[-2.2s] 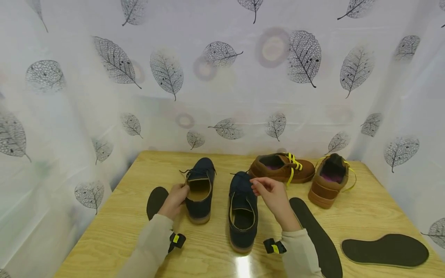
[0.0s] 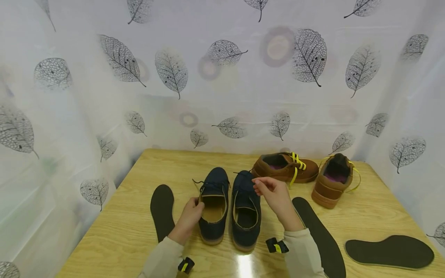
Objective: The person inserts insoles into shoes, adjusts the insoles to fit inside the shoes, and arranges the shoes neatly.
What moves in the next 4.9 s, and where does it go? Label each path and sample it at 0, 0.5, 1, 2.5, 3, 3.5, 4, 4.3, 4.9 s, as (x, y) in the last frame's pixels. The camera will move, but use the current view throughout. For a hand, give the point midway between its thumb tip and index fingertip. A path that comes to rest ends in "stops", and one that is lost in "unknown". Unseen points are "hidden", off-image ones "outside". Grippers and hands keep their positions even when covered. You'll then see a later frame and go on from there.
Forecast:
black insole: (163, 214) (163, 214) (163, 214) (169, 218) (170, 214) (178, 200) (203, 195) (211, 195) (227, 178)
left hand: (201, 200) (202, 202) (200, 201) (168, 204) (167, 195) (175, 181) (198, 174) (204, 171) (213, 169)
right hand: (254, 182) (254, 182) (253, 182) (248, 184) (248, 184) (246, 185) (224, 197) (216, 205) (243, 189)

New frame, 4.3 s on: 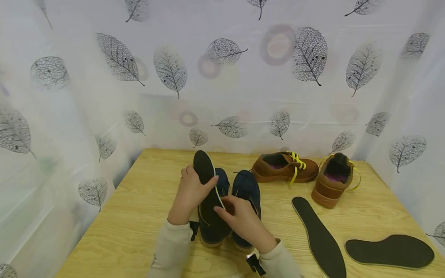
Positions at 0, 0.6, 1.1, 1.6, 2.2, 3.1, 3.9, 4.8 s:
navy blue shoe: (218, 202) (218, 202) (218, 202) (218, 202) (218, 202) (205, 210) (203, 206) (202, 204)
black insole: (211, 197) (230, 181) (249, 201) (243, 196) (247, 188) (240, 239) (217, 226) (214, 223)
left hand: (203, 172) (213, 169) (235, 191) (238, 193) (223, 182) (210, 193) (212, 191) (212, 191)
right hand: (216, 205) (242, 189) (260, 199) (242, 195) (247, 193) (233, 224) (215, 214) (209, 208)

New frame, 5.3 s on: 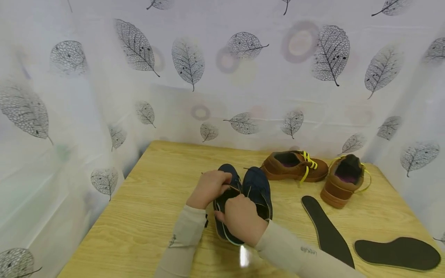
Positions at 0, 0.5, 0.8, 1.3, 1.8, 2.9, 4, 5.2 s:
black insole: (228, 213) (231, 214) (230, 211) (229, 205) (227, 205) (227, 203) hidden hidden
left hand: (228, 188) (229, 187) (229, 187) (228, 187) (228, 188) (228, 188) (228, 188) (216, 182)
right hand: (224, 218) (232, 228) (232, 219) (229, 213) (228, 217) (230, 214) (230, 215) (257, 189)

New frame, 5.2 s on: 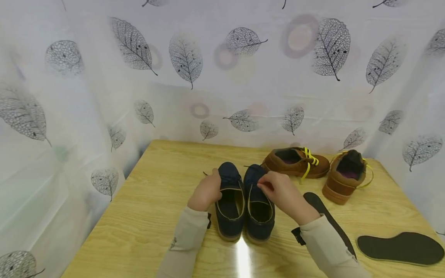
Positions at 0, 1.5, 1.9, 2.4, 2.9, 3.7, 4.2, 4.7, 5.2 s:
navy blue shoe: (229, 201) (235, 193) stops
left hand: (217, 181) (255, 192) (259, 190) (258, 192) (254, 191) (257, 190) (253, 188) stops
right hand: (258, 187) (260, 194) (262, 195) (262, 192) (265, 195) (264, 190) (264, 192) (265, 194) (266, 196)

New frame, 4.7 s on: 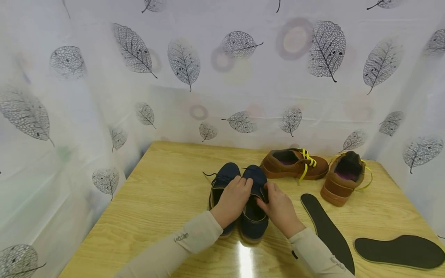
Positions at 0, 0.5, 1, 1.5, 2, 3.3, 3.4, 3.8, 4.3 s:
navy blue shoe: (222, 191) (222, 191) (222, 191) (222, 191) (222, 199) (195, 173) (194, 172) stops
left hand: (248, 189) (249, 191) (246, 190) (210, 190) (211, 203) (181, 176) (180, 174) (179, 172) (226, 181)
right hand: (261, 194) (262, 197) (261, 195) (235, 217) (225, 223) (189, 197) (188, 197) (188, 203) (266, 187)

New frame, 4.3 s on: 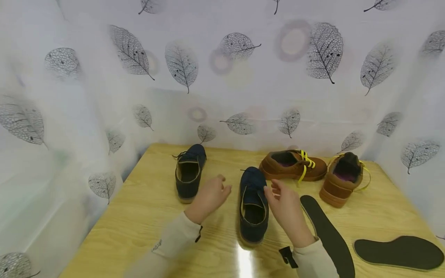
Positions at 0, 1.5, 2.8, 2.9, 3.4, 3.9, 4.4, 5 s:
navy blue shoe: (253, 205) (225, 184) (221, 177) stops
left hand: (225, 184) (215, 182) (214, 175) (218, 174) (251, 162) (270, 156) (277, 159) (278, 162)
right hand: (265, 189) (235, 184) (237, 182) (241, 184) (282, 175) (297, 177) (299, 183) (296, 184)

